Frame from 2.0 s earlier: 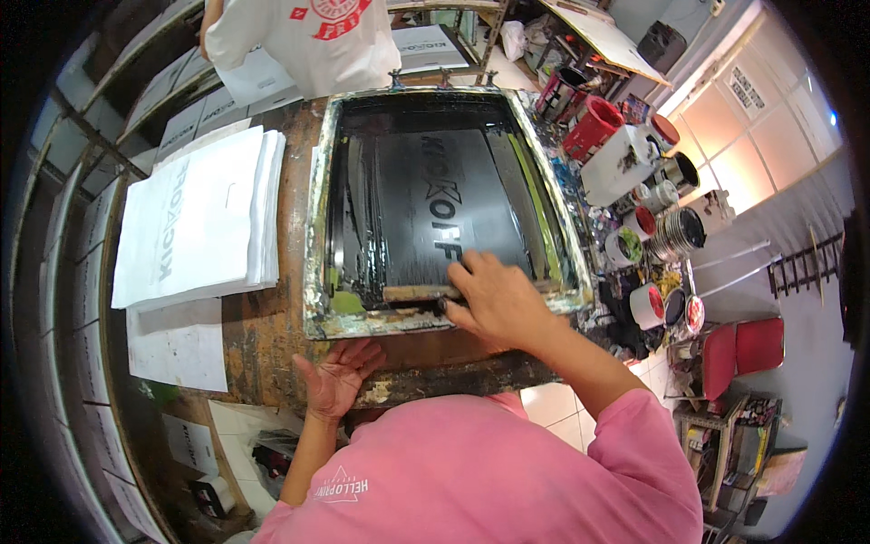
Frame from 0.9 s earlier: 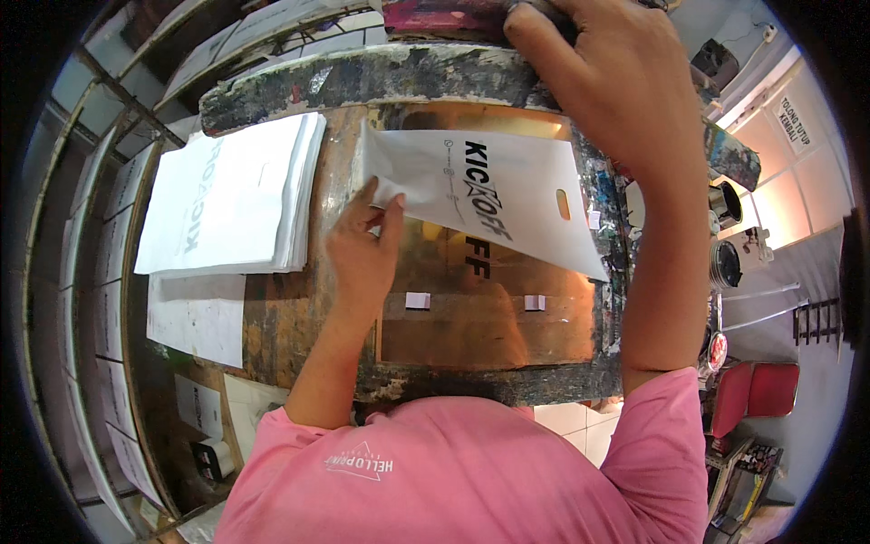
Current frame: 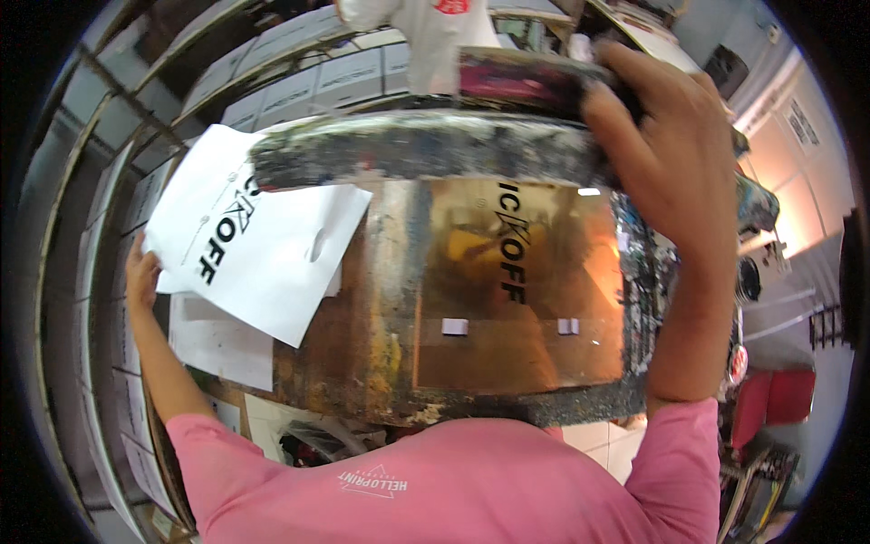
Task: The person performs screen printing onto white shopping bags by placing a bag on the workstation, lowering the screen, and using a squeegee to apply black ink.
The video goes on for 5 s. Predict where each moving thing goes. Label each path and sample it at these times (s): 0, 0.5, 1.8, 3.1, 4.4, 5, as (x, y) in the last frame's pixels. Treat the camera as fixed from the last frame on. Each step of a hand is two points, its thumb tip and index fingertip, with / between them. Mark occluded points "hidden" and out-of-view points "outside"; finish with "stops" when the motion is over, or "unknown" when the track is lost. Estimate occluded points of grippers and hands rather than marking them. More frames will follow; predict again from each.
ink-stained screen printing frame: (483, 143) (480, 142) (492, 142) (507, 129) (504, 128) (476, 117)
wooden squeegee: (571, 87) (577, 93) (569, 98) (574, 96) (556, 107) (554, 144)
white KICKOFF shopping bag: (256, 231) (228, 226) (257, 120) hidden hidden hidden
white KICKOFF shopping bag: hidden hidden (221, 239) (348, 233) (498, 241) (500, 238)
left hand: (154, 253)/(147, 233) (212, 227)/(203, 217) (306, 220)/(296, 210) (463, 201)/(443, 206) (558, 168)/(550, 161) (511, 166)/(500, 135)
right hand: (597, 90)/(609, 58) (596, 99)/(616, 86) (579, 108)/(603, 93) (580, 89)/(617, 118) (574, 88)/(617, 110) (584, 76)/(611, 102)

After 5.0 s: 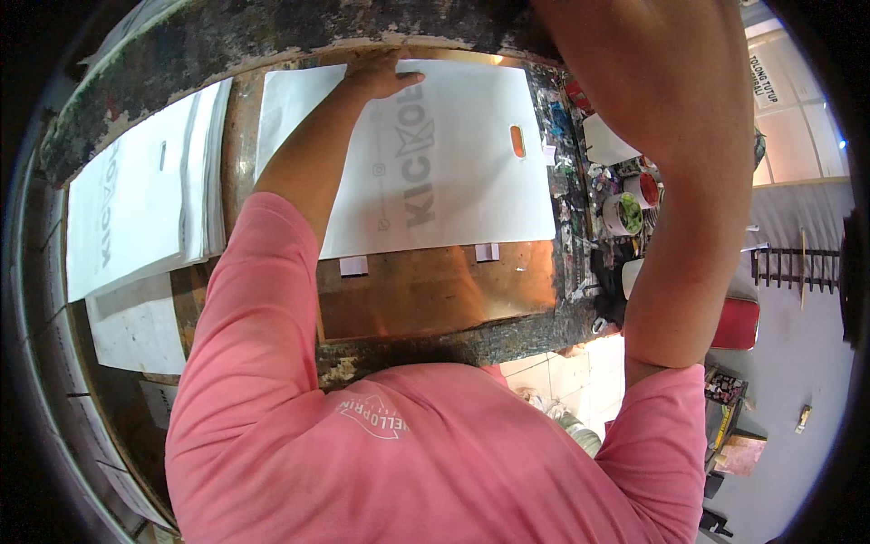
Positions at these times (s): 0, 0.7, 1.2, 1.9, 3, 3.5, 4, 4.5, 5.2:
ink-stained screen printing frame: (367, 20) (397, 89) (411, 152) (403, 152) (391, 43) outside (377, 28) (410, 65) (401, 150)
wooden squeegee: (438, 6) (438, 67) (429, 266) (406, 42) outside outside outside (440, 26) (416, 162)
white KICKOFF shopping bag: (408, 156) (402, 255) hidden hidden (401, 170) (381, 126) (237, 195) (112, 210) (112, 210)
left hand: (419, 77)/(407, 45) (129, 388)/(182, 220) (250, 315)/(320, 302) (251, 356)/(304, 319) (352, 278)/(296, 236) (317, 184)/(284, 163) (113, 235)/(102, 212) (179, 265)/(182, 186) (257, 338)/(315, 318)
right hand: outside (440, 81)/(517, 0) (410, 291)/(412, 262) (377, 53)/(390, 42) outside outside outside (470, 54)/outside (395, 183)/(400, 158)

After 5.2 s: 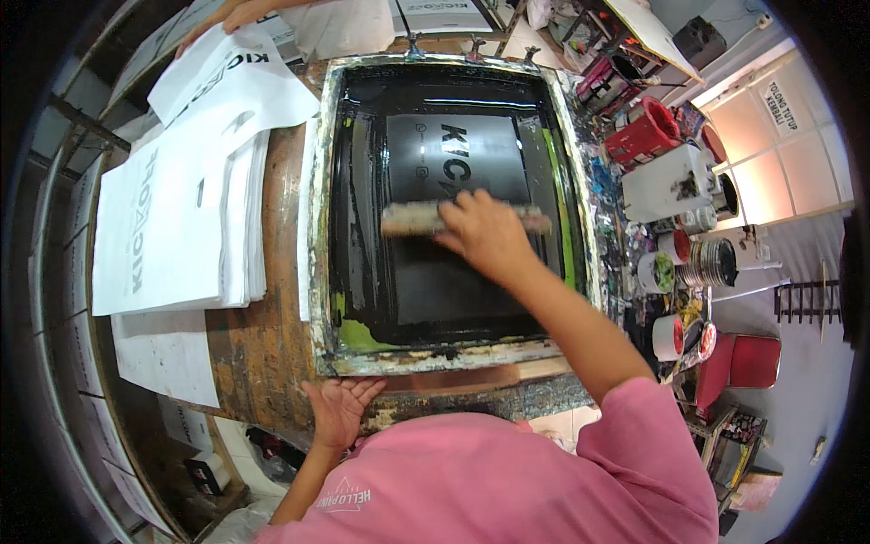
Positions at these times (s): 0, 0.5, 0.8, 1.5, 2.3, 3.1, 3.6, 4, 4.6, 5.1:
ink-stained screen printing frame: (449, 204) (448, 212) (448, 212) (453, 170) (384, 61) (424, 86) (454, 205) (456, 202) (455, 197) (477, 185)
wooden squeegee: (465, 219) (456, 98) (467, 185) (536, 141) outside (491, 283) (472, 336) (458, 146) (462, 151) (531, 266)
white KICKOFF shopping bag: hidden hidden hidden (447, 238) (364, 222) (172, 208) stops
left hand: (295, 380)/(354, 364) (284, 397)/(342, 363) (283, 390)/(344, 367) (405, 325)/(345, 274) (208, 261)/(182, 222) (343, 370)/(318, 274) (284, 365)/(346, 351) (287, 388)/(344, 365) (283, 394)/(338, 368) (215, 401)/(274, 325)
right hand: (443, 239)/(450, 215) (430, 103)/(442, 90) (438, 195)/(455, 178) (601, 152)/(638, 154) outside (599, 90)/(616, 38) (453, 354)/(452, 322) (432, 162)/(441, 142) (434, 162)/(451, 146) (491, 288)/(543, 254)

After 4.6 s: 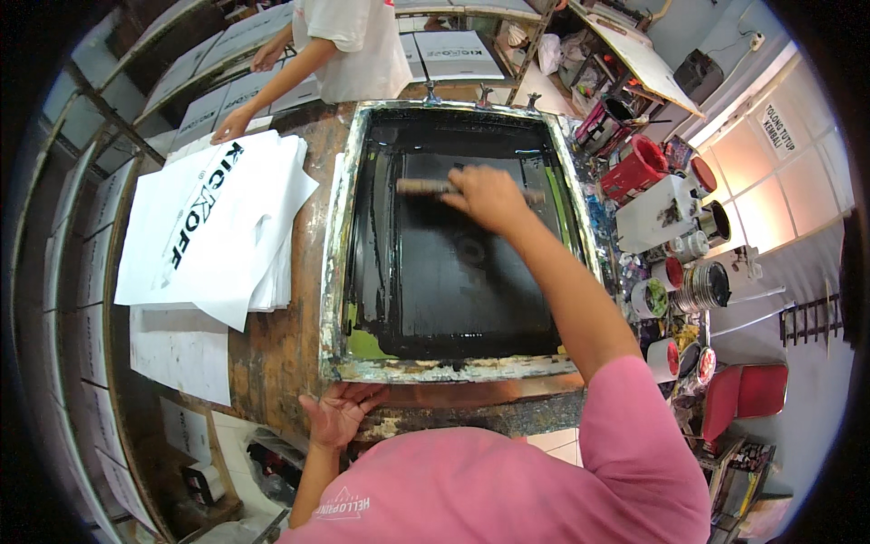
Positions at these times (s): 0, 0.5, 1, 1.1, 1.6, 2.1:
ink-stained screen printing frame: (462, 231) (474, 214) (441, 132) (424, 103) (469, 87) (466, 78)
wooden squeegee: (469, 190) (508, 269) (484, 74) (475, 60) (528, 9) outside
left hand: (295, 397)/(349, 378) (238, 381)/(302, 318) (417, 345)/(365, 305) (418, 338)/(363, 299) (416, 340)/(365, 298) (404, 335)/(350, 302)
right hand: (445, 199)/(460, 186) (477, 286)/(518, 260) (518, 73)/(547, 72) (509, 45)/(544, 65) (610, 87)/(579, 34) (624, 85)/(562, 26)

